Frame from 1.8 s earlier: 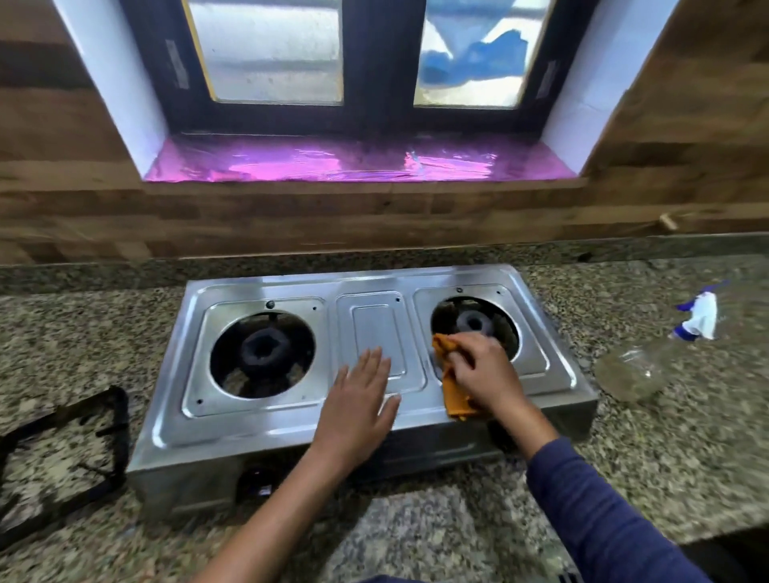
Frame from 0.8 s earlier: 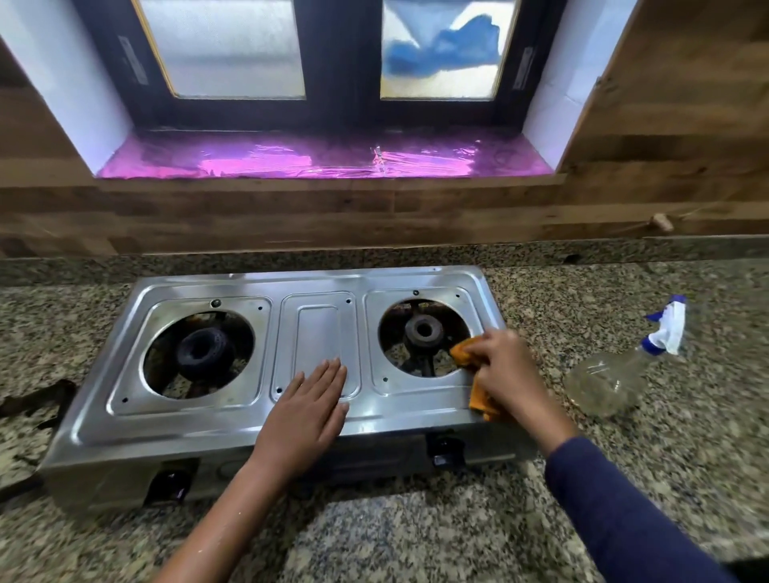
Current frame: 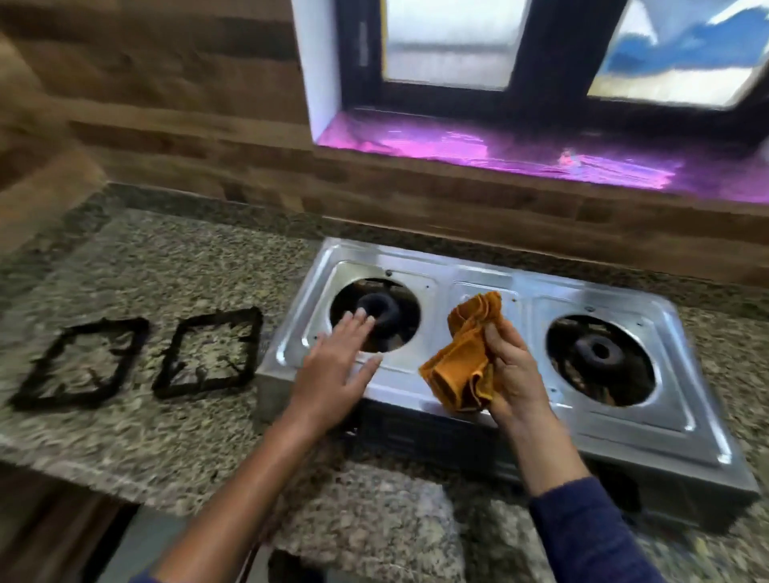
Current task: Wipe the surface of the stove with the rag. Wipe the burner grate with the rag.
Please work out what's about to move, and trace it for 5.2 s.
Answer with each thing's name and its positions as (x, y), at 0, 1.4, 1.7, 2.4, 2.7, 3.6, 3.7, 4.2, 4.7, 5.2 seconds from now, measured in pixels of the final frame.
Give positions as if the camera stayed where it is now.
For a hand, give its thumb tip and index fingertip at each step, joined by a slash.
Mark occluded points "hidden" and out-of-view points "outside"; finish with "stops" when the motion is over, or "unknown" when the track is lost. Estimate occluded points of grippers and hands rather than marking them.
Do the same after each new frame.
orange rag: (464, 356) (191, 371) (175, 367) (192, 343) (186, 276) (278, 251) (304, 243) (323, 224) (267, 287) (186, 218)
black square burner grate: (210, 353) (228, 349) (208, 350) (145, 289) (163, 284) (228, 320) (222, 325) (241, 335) (263, 346) (255, 308)
left hand: (380, 357)/(374, 317) (174, 319)/(190, 335) (145, 337)/(167, 349) (52, 269)/(79, 294) (64, 252)/(86, 282) (122, 281)/(151, 315) (120, 284)/(149, 320) (145, 291)/(170, 331) (173, 308)/(214, 349) (161, 256)/(200, 309)
right hand: (481, 326)/(477, 312) (194, 397)/(191, 362) (185, 391)/(178, 360) (195, 352)/(186, 341) (218, 294)/(181, 272) (304, 274)/(264, 253) (329, 261)/(298, 236) (349, 247)/(321, 215) (272, 294)/(257, 291) (214, 252)/(185, 218)

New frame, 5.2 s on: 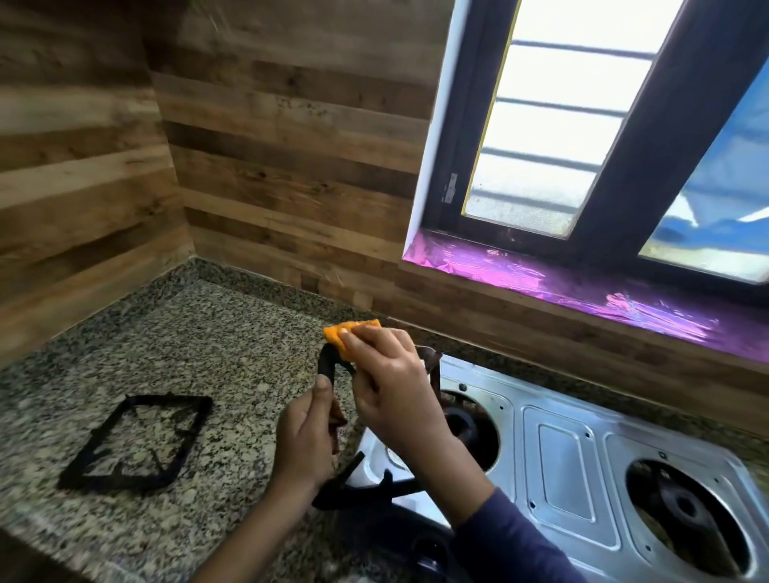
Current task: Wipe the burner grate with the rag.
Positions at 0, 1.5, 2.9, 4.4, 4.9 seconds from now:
orange rag: (346, 335) (415, 432) (433, 373) (378, 373) (423, 389)
black square burner grate: (379, 423) (342, 364) (328, 357) (310, 330) (348, 348)
left hand: (325, 369)/(335, 419) (274, 341)/(304, 372) (245, 315)/(280, 345) (234, 284)/(272, 319) (286, 292)/(313, 332)
right hand: (366, 369)/(344, 335) (413, 393)/(419, 397) (449, 326)/(443, 331) (396, 390)/(379, 368) (435, 406)/(422, 386)

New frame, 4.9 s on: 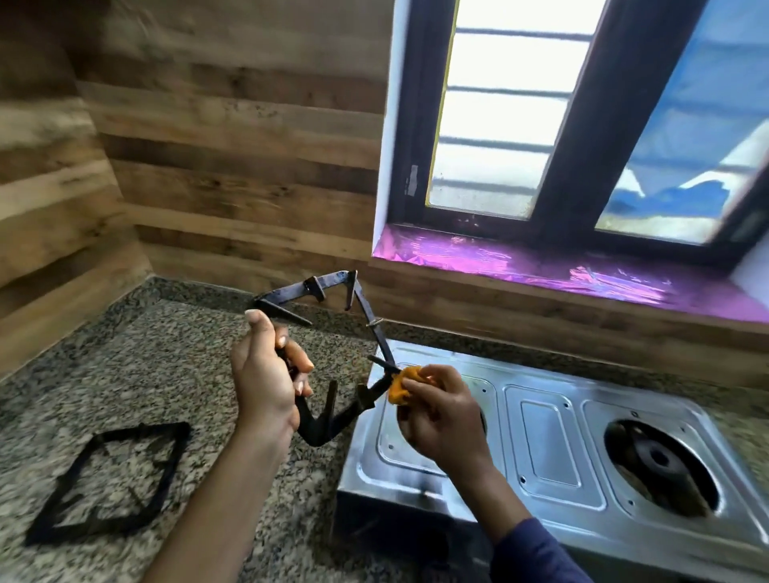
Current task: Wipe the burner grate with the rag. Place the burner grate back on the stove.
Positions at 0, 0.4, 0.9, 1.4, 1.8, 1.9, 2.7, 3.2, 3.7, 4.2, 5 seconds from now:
orange rag: (405, 385) (468, 373) (674, 515) outside outside stops
black square burner grate: (324, 355) (401, 368) (558, 415) (713, 525) (721, 524) (711, 514) (692, 473) (705, 502) (674, 467) (668, 458) (670, 459)
left hand: (251, 305)/(285, 344) (341, 310)/(363, 351) (494, 337)/(509, 386) (640, 423)/(657, 475) (650, 424)/(668, 472) (647, 420)/(665, 467) (653, 481)/(650, 492) (646, 478)/(639, 467) (650, 487)/(635, 486) (660, 487)/(644, 482) (660, 491)/(649, 482)
right hand: (419, 399)/(404, 381) (484, 392)/(461, 372) (674, 491)/(673, 467) outside outside (748, 557)/(745, 547) (728, 503)/(729, 497) (740, 506)/(737, 491) (692, 458)/(684, 446) (674, 442)/(667, 429) (675, 442)/(669, 431)

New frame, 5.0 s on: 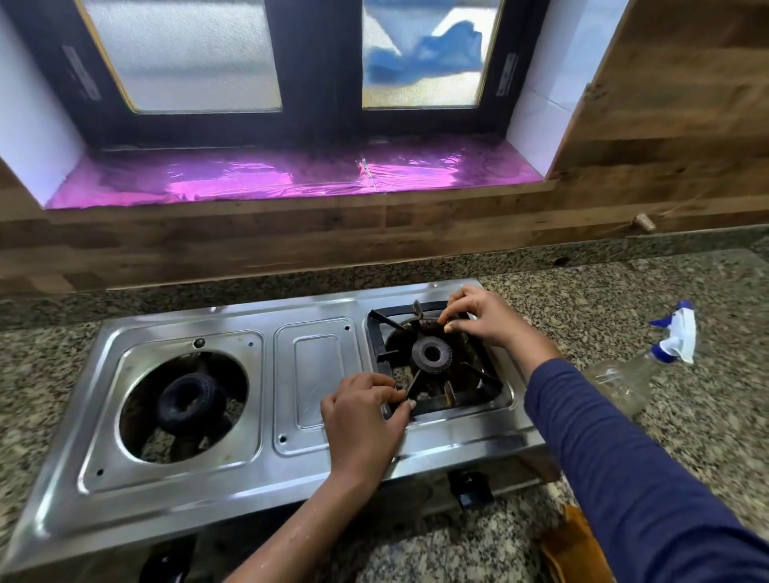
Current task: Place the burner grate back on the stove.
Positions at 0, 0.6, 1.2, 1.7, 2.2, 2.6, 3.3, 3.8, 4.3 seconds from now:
left hand: (413, 398)/(406, 392) (414, 396)/(405, 390) (411, 397)/(403, 385) (402, 403)/(398, 392) (406, 408)/(403, 394) (413, 404)/(406, 391) (412, 403)/(409, 399) (415, 407)/(408, 401) (471, 469)/(468, 413)
right hand: (446, 333)/(441, 323) (449, 334)/(444, 326) (439, 324)/(437, 314) (442, 330)/(442, 321) (446, 337)/(446, 328) (448, 334)/(447, 317) (459, 315)/(453, 297) (466, 321)/(463, 301) (571, 474)/(576, 455)

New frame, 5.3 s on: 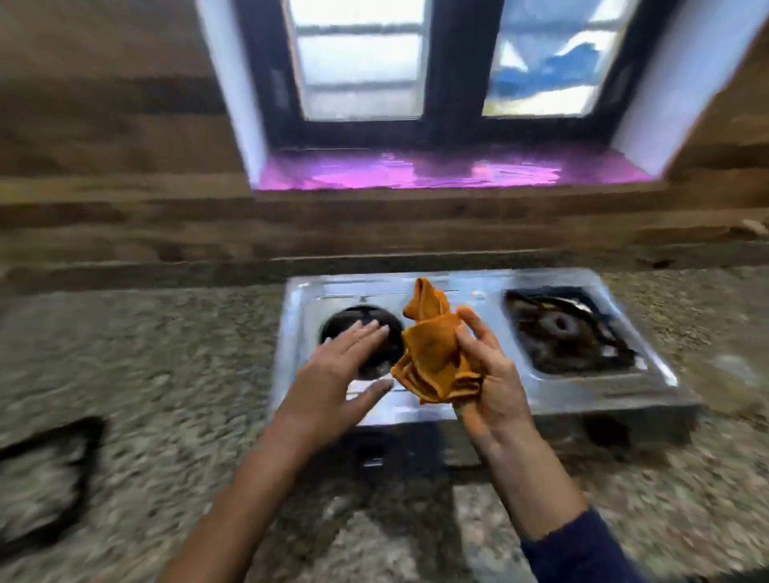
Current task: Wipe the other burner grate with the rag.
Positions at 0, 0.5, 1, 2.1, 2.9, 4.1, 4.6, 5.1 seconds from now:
orange rag: (434, 346) (110, 469) (127, 468) (172, 479) (156, 321) (242, 294) (178, 340) (152, 294)
black square burner grate: (38, 487) (38, 487) (67, 480) (95, 451) (133, 398) (235, 366) (200, 324) (212, 336)
left hand: (391, 381)/(387, 326) outside (15, 531)/(15, 533) (19, 453)/(58, 463) (22, 387)/(56, 411) (161, 338)/(192, 357) (112, 294)/(146, 325) (22, 294)/(172, 295)
right hand: (456, 329)/(443, 312) (89, 458)/(106, 438) (115, 467)/(134, 436) (164, 498)/(163, 485) (191, 344)/(152, 326) (246, 285)/(231, 273) (189, 339)/(183, 345) (149, 348)/(145, 315)

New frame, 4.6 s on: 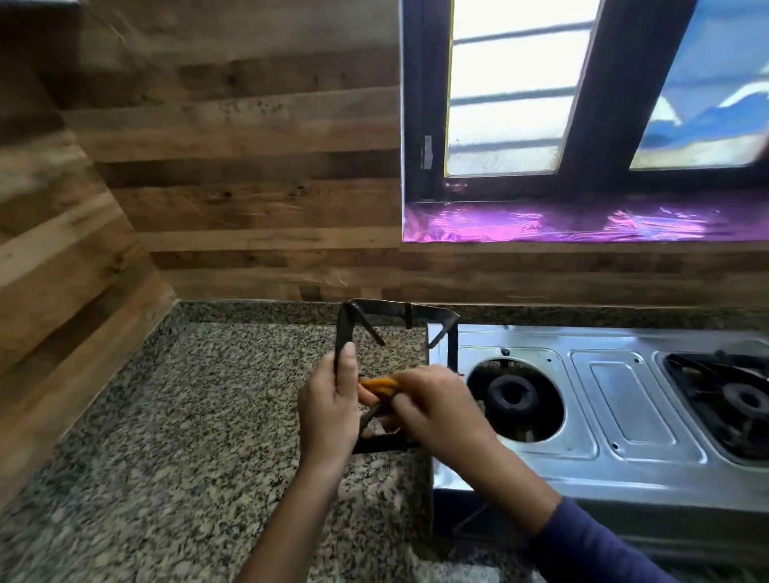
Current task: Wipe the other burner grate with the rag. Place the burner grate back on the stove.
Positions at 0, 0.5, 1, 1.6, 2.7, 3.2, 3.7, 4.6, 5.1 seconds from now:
orange rag: (380, 389) (351, 346) (407, 379) (377, 379) (614, 420) outside outside outside hidden
black square burner grate: (398, 376) (416, 391) (437, 409) (401, 372) (572, 376) outside outside (581, 412) (523, 394)
left hand: (347, 348)/(359, 374) (308, 349)/(378, 348) (359, 349)/(393, 394) (365, 341)/(394, 359) (511, 347)/(534, 378) (712, 400)/(749, 430) outside (556, 457)/(547, 449) (484, 430)/(471, 437)
right hand: (399, 392)/(389, 396) (361, 396)/(354, 364) (435, 401)/(409, 400) (381, 422)/(364, 394) (622, 451)/(599, 420) outside outside (634, 380)/(622, 377) (562, 368)/(575, 369)

